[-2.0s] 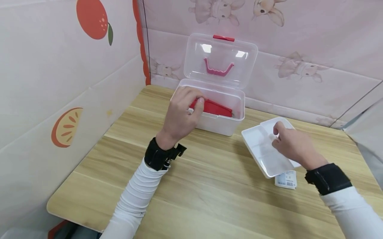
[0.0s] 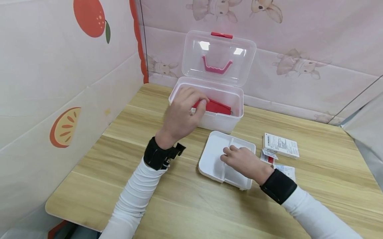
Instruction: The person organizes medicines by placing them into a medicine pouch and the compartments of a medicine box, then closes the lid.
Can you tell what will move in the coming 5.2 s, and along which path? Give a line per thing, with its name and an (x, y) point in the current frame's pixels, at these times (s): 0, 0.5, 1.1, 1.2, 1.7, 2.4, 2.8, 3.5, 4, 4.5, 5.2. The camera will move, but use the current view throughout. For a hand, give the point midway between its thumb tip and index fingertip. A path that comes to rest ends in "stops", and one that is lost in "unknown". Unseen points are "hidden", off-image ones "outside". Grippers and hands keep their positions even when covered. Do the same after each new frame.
white and green medicine carton: (281, 145) (281, 145) (281, 145) (281, 145) (282, 140) (289, 116) (280, 117) (251, 122) (243, 126) (230, 137) (227, 145)
left hand: (204, 102) (206, 104) (207, 107) (207, 108) (209, 109) (214, 113) (231, 121) (226, 113) (220, 115) (217, 125) (216, 133)
right hand: (226, 159) (226, 159) (247, 144) (263, 139) (274, 143) (274, 117) (261, 117) (237, 128) (239, 134) (234, 154) (234, 159)

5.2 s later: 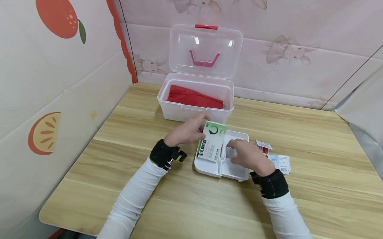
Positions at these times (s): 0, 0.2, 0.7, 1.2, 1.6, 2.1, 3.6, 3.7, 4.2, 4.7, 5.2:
white and green medicine carton: (212, 142) (211, 144) (210, 148) (209, 150) (208, 151) (208, 151) (210, 154) stops
red and white sachet: (264, 147) (264, 147) (264, 147) (264, 147) (264, 147) (264, 147) (259, 145) (259, 145) (256, 130) (241, 130) (230, 140)
left hand: (206, 129) (205, 132) (204, 136) (203, 138) (203, 138) (205, 142) (206, 135) (206, 135) (207, 135) (222, 129) (223, 136)
right hand: (226, 154) (226, 155) (226, 155) (226, 154) (225, 154) (225, 153) (258, 143) (259, 141) (261, 124) (243, 125) (231, 135)

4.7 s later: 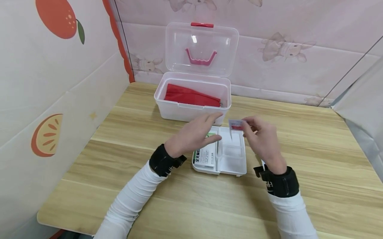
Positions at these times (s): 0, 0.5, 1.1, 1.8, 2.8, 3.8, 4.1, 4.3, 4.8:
red and white sachet: (236, 128) (226, 138) (230, 145) (232, 160) stops
blue and white sachets: (271, 159) (271, 159) (271, 159) (271, 159) (271, 159) (270, 158) (265, 153) (263, 146) (246, 142)
left hand: (218, 127) (219, 134) (222, 139) (223, 161) (222, 170) (226, 167) (228, 160) (232, 153) (233, 135)
right hand: (239, 122) (227, 132) (232, 142) (235, 155) (232, 155) (263, 154) (262, 148) (260, 143) (234, 140)

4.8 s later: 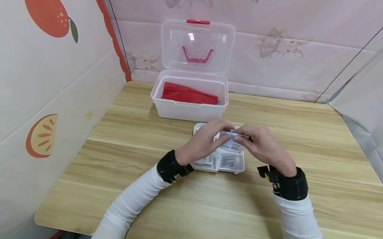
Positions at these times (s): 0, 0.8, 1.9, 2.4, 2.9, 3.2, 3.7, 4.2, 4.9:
left hand: (230, 133) (224, 130) (225, 125) (223, 129) (223, 128) (225, 132) (224, 143) (224, 144) (225, 138)
right hand: (231, 138) (227, 134) (234, 126) (233, 133) (230, 135) (229, 137) stops

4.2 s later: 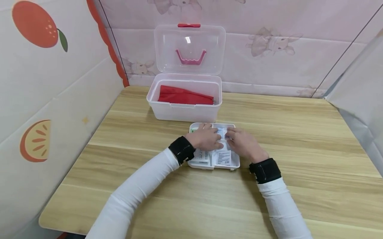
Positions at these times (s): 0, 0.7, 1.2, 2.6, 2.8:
white compartment tray: (214, 147) (214, 147) (213, 146) (203, 129) (190, 103)
white and green medicine carton: (201, 155) (201, 155) (201, 155) (182, 129) (171, 102)
red and white sachet: (224, 157) (224, 157) (224, 157) (219, 149) (205, 120)
blue and white sachets: (223, 133) (223, 133) (224, 133) (218, 112) (206, 85)
left hand: (219, 142) (219, 136) (193, 144) (174, 133) (160, 104)
right hand: (223, 138) (222, 137) (229, 145) (217, 158) (205, 132)

